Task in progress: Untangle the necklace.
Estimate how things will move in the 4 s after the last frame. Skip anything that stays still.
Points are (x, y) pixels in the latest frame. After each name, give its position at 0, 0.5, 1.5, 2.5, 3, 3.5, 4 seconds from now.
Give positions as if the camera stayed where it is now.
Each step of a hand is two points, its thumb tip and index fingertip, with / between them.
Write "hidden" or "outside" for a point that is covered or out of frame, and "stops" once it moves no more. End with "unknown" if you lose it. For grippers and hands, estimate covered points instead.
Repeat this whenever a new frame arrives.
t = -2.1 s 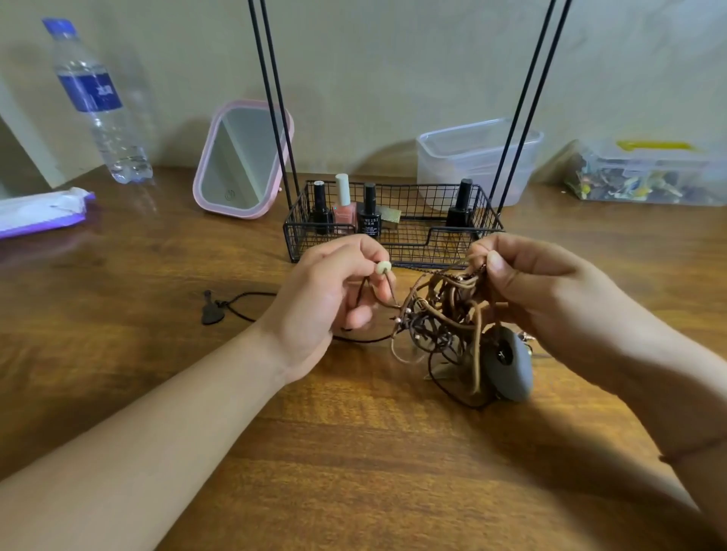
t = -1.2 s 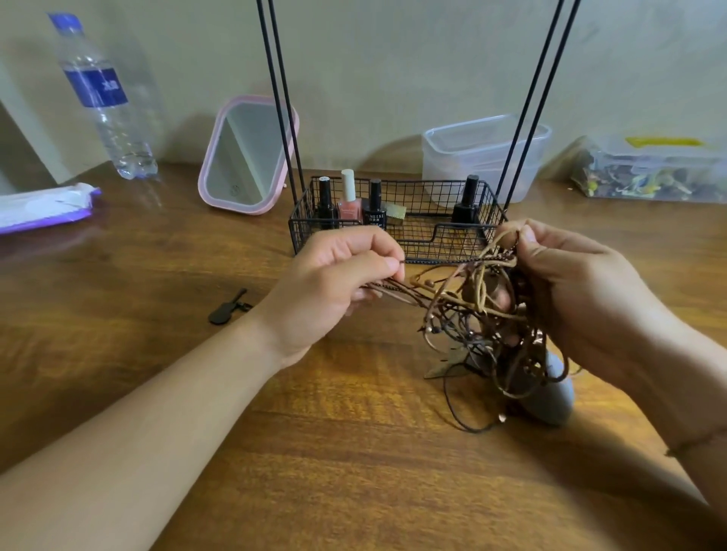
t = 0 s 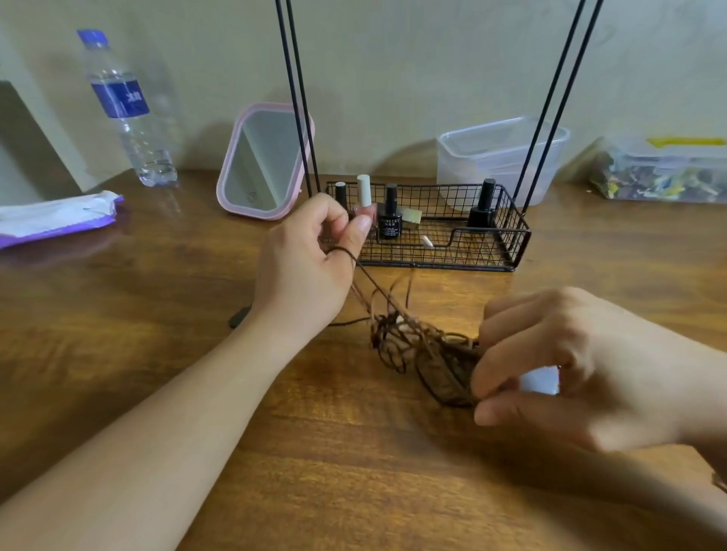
tangled bunch of cord necklaces with pendants: (426, 347) (450, 337) (449, 325) hidden hidden hidden hidden
left hand: (362, 215)/(347, 242) (349, 196)/(336, 258) (343, 216)/(347, 248) unknown
right hand: (469, 417)/(482, 414) (482, 299)/(502, 295) (529, 271)/(517, 281) unknown

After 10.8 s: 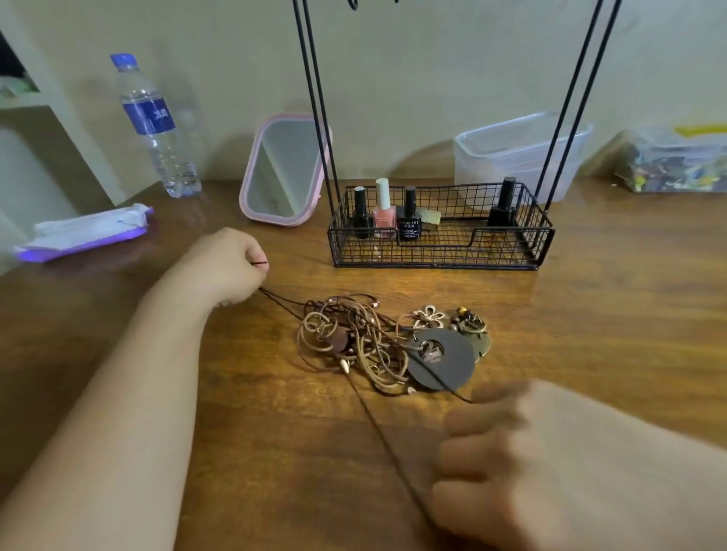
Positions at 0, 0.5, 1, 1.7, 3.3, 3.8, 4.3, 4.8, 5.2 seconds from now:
tangled bunch of cord necklaces with pendants: (384, 344) (360, 343) (456, 369) (503, 395) (475, 388) (464, 391) (464, 391) (454, 379) (443, 369)
left hand: (263, 268)/(269, 271) (262, 255)/(279, 255) (334, 266)/(339, 263) (498, 366)/(492, 358) (454, 320)/(485, 315) (448, 340)/(478, 319) (431, 340)/(472, 324) (446, 324)/(462, 295) (420, 287)/(439, 272)

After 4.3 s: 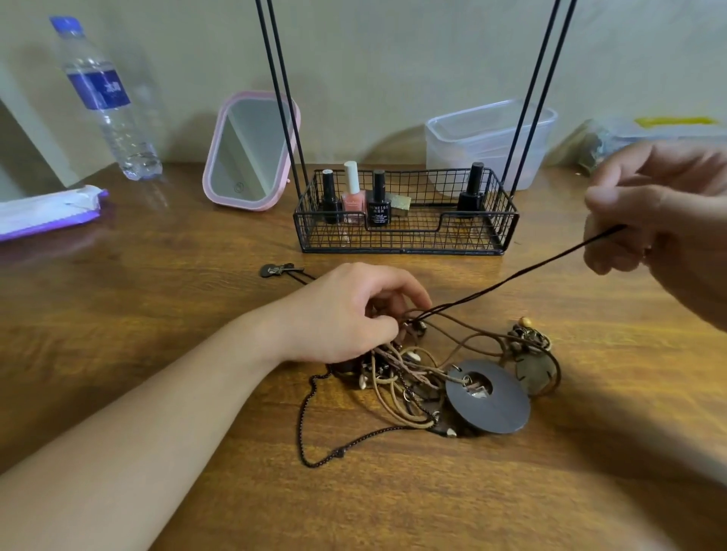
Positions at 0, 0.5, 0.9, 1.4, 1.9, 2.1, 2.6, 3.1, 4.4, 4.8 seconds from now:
tangled bunch of cord necklaces with pendants: (425, 373) (413, 360) (404, 351) (397, 335) (415, 340) (420, 345) (435, 333) (424, 354) stops
left hand: (396, 324)/(436, 307) (410, 307)/(426, 277) (385, 270)/(403, 255) (410, 216)/(419, 191) (434, 250)/(442, 207) (446, 287)/(457, 234) (411, 318)/(443, 269) (436, 307)/(443, 302) (433, 288)/(448, 299) (417, 313)/(457, 295)
right hand: (605, 194)/(603, 202) (621, 260)/(617, 261) (517, 336)/(526, 326) (436, 265)/(462, 281) (504, 198)/(497, 221) (564, 162)/(549, 181) (642, 125)/(644, 160) (591, 160)/(590, 220) (464, 304)/(465, 308) (502, 247)/(508, 261)

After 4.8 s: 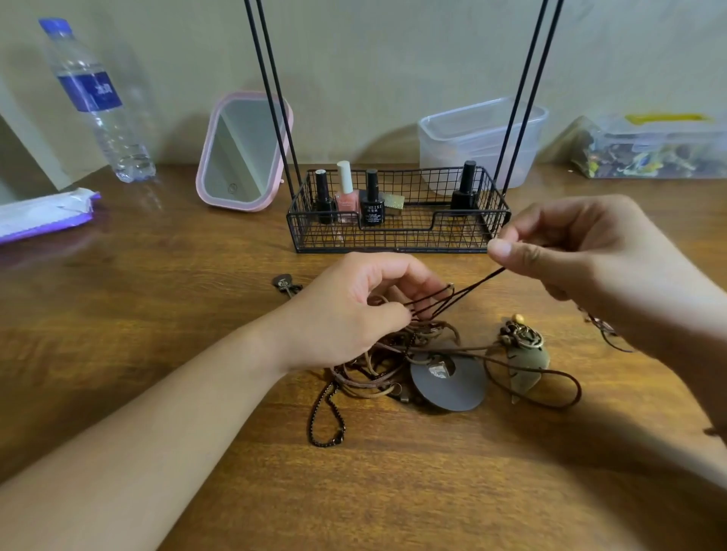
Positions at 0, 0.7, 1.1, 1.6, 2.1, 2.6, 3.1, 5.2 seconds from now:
tangled bunch of cord necklaces with pendants: (418, 352) (418, 346) (427, 347) (429, 343) (447, 361) (424, 348) (412, 345) hidden
left hand: (410, 311)/(450, 293) (392, 285)/(416, 282) (425, 305)/(415, 303) (430, 283)/(422, 296) (457, 325)/(446, 324) (443, 322)/(446, 294) (434, 288)/(441, 309) unknown
right hand: (492, 245)/(498, 259) (498, 249)/(510, 265) (490, 250)/(509, 266) (490, 267)/(496, 270) (492, 243)/(500, 263) (507, 216)/(511, 236) (520, 200)/(529, 236) unknown

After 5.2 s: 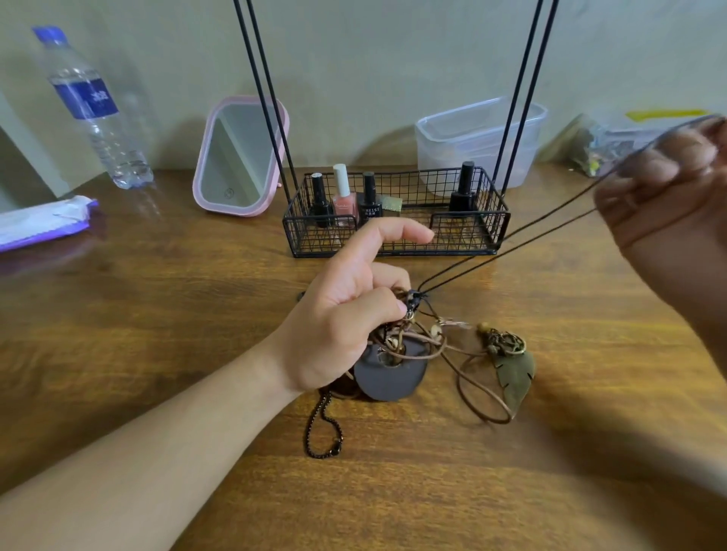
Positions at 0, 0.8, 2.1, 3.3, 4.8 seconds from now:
tangled bunch of cord necklaces with pendants: hidden hidden (403, 337) (395, 336) (387, 336)

